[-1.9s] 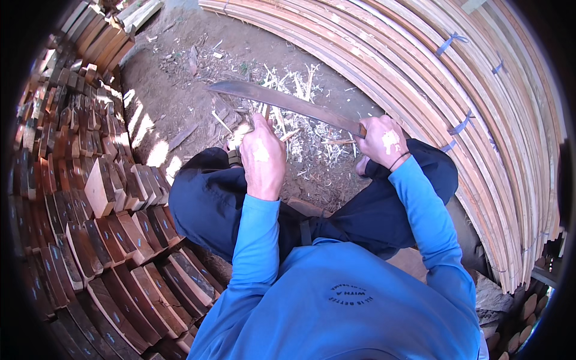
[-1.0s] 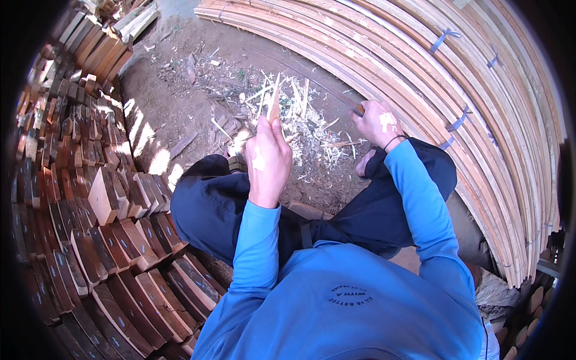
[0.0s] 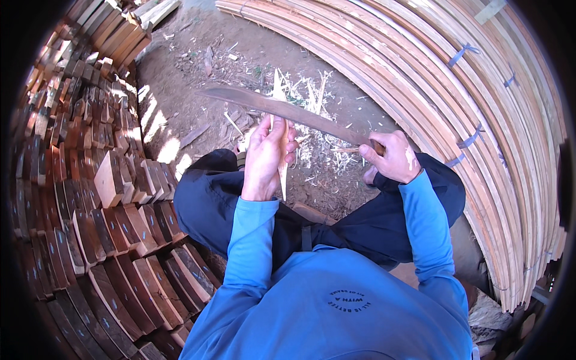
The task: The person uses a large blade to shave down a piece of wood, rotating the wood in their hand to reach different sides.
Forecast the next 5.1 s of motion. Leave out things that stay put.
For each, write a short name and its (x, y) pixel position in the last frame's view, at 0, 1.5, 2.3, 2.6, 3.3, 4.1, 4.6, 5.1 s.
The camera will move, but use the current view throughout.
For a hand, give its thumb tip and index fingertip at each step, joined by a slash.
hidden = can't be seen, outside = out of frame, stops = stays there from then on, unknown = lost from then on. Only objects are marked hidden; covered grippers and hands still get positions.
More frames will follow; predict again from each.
long machete with wooden handle: (301, 116) (318, 62) (309, 95) (320, 55) (323, 84) (311, 89) (309, 92) (309, 117)
pale pointed piece of wood: (281, 130) (291, 136) (291, 144) (293, 142) (282, 122) (287, 126) (281, 125) (284, 134)
left hand: (279, 112)/(289, 121) (288, 119)/(296, 135) (288, 117)/(294, 133) (290, 117)/(295, 140) (286, 114)/(297, 122) (290, 120)/(298, 127) (283, 111)/(291, 120) (283, 115)/(292, 131)
right hand: (359, 147)/(377, 153) (361, 105)/(375, 122) (360, 132)/(379, 133) (360, 100)/(374, 117) (373, 132)/(390, 149) (349, 121)/(374, 130) (363, 137)/(384, 148) (365, 156)/(382, 153)

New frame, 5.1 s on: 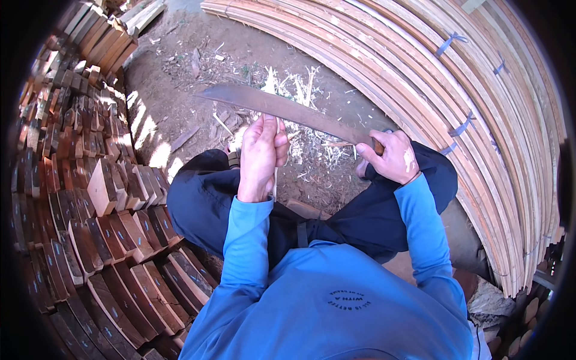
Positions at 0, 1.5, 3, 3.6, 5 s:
long machete with wooden handle: (297, 112) (304, 49) (292, 107) (316, 57) (340, 60)
pale pointed piece of wood: (273, 130) (283, 130) (276, 138) (290, 138) (268, 117)
left hand: (270, 112)/(280, 127) (282, 117)/(292, 130) (276, 122)/(274, 142) (290, 127)/(284, 148) (269, 112)/(279, 123)
right hand: (356, 148)/(372, 144) (348, 99)/(360, 114) (361, 146)/(379, 149) (366, 103)/(381, 117) (368, 100)/(378, 128)

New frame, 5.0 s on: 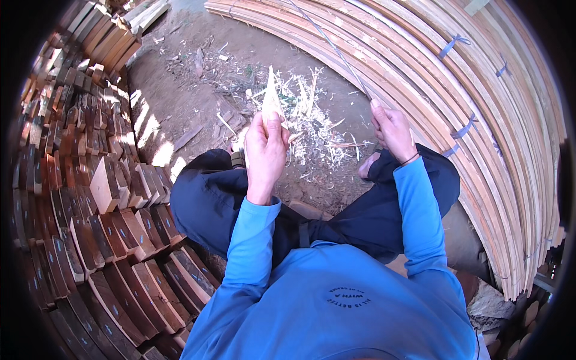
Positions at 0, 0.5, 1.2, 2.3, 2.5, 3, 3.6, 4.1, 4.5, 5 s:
long machete with wooden handle: (344, 61) (297, 114) (309, 65) (317, 87) (301, 98) (298, 111) (302, 117) (320, 78) (304, 119) (348, 60)
left hand: (273, 112)/(283, 124) (270, 113)/(281, 126) (281, 113)/(289, 127) (278, 119)/(277, 123) (274, 122)/(272, 124) (277, 123)/(274, 130) (276, 122)/(274, 130) (276, 122)/(275, 128) (276, 123)/(273, 128) (285, 115)/(293, 123)
right hand: (372, 102)/(381, 130) (354, 155)/(369, 160) (348, 111)/(361, 125) (353, 127)/(370, 145) (351, 142)/(372, 153) (349, 148)/(373, 151) (353, 153)/(376, 160) (357, 118)/(376, 133) (354, 157)/(377, 163) (378, 96)/(386, 124)

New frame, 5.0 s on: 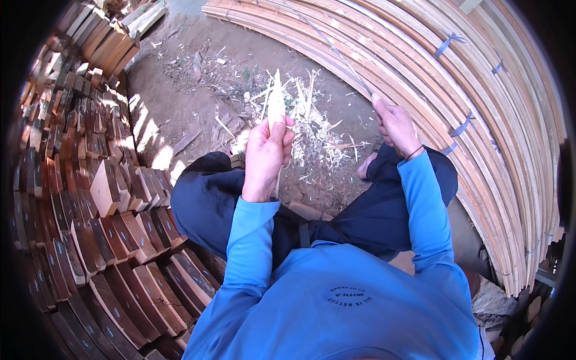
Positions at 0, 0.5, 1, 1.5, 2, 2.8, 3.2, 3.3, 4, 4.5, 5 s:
long machete with wooden handle: (344, 61) (360, 64) (341, 65) (290, 108) (284, 95) (290, 98) (310, 59) (308, 58) (289, 109) (295, 86) (292, 99)
pale pointed piece of wood: (276, 124) (269, 121) (264, 119) (270, 125) (272, 127) (279, 131) (277, 135) (274, 136) (268, 124) stops
left hand: (282, 116)/(291, 124) (273, 113)/(284, 121) (268, 115)/(277, 122) (271, 112)/(277, 114) (274, 114)/(277, 125) (273, 118)/(280, 129) (269, 117)/(281, 136) (264, 113)/(280, 133) (274, 120)/(277, 126) (275, 116)/(278, 124) (274, 121)/(270, 127)
right hand: (374, 96)/(383, 124) (388, 99)/(387, 130) (374, 105)/(379, 134) (354, 140)/(370, 144) (332, 126)/(351, 128) (342, 138)/(357, 143) (341, 102)/(352, 118) (343, 105)/(353, 121) (344, 143)/(367, 142) (347, 129)/(367, 138) (332, 128)/(358, 131)

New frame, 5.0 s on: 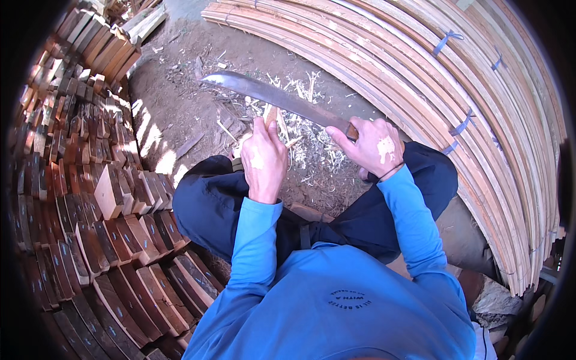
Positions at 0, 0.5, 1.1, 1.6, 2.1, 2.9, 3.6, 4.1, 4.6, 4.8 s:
long machete with wooden handle: (290, 103) (288, 107) (295, 67) (290, 99) (295, 63) (301, 62) (284, 118) (308, 86) (285, 112) (314, 70)
left hand: (273, 125)/(269, 130) (268, 126)/(266, 133) (266, 125)/(263, 132) (273, 125)/(268, 132) (271, 119)/(275, 130) (280, 121)/(287, 132) (273, 119)/(280, 130) (279, 122)/(288, 124) (273, 126)/(272, 128) (274, 126)/(272, 132)
right hand: (330, 130)/(356, 132) (333, 141)/(358, 147) (329, 105)/(349, 114) (331, 134)/(355, 138) (331, 99)/(351, 114) (345, 107)/(366, 121) (339, 144)/(362, 143) (352, 122)/(372, 136) (336, 140)/(359, 142) (350, 110)/(368, 123)

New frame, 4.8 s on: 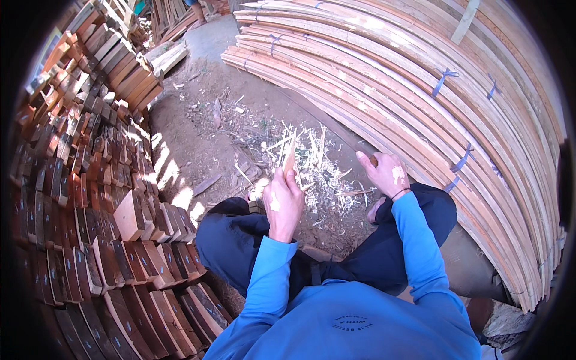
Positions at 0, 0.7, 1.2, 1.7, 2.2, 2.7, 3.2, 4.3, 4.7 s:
long machete with wooden handle: (326, 121) (312, 141) (312, 127) (313, 119) (304, 146) (337, 107) (304, 156) (309, 122) (309, 136)
pale pointed piece of wood: (287, 171) (293, 174) (283, 147) (291, 156) (289, 158) (299, 160) (292, 168) (302, 173) (293, 169)
left hand: (291, 173)/(289, 179) (295, 172)/(292, 179) (286, 148)/(281, 155) (293, 158)/(288, 167) (292, 158)/(291, 166) (302, 153)/(306, 160) (297, 158)/(298, 172) (309, 162)/(309, 180) (298, 158)/(300, 170)
right hand: (358, 158)/(374, 169) (354, 173)/(369, 178) (357, 178)/(375, 189) (349, 162)/(370, 171) (350, 183)/(371, 188) (368, 154)/(381, 173) (360, 186)/(375, 185) (354, 159)/(371, 170) (357, 173)/(374, 182)

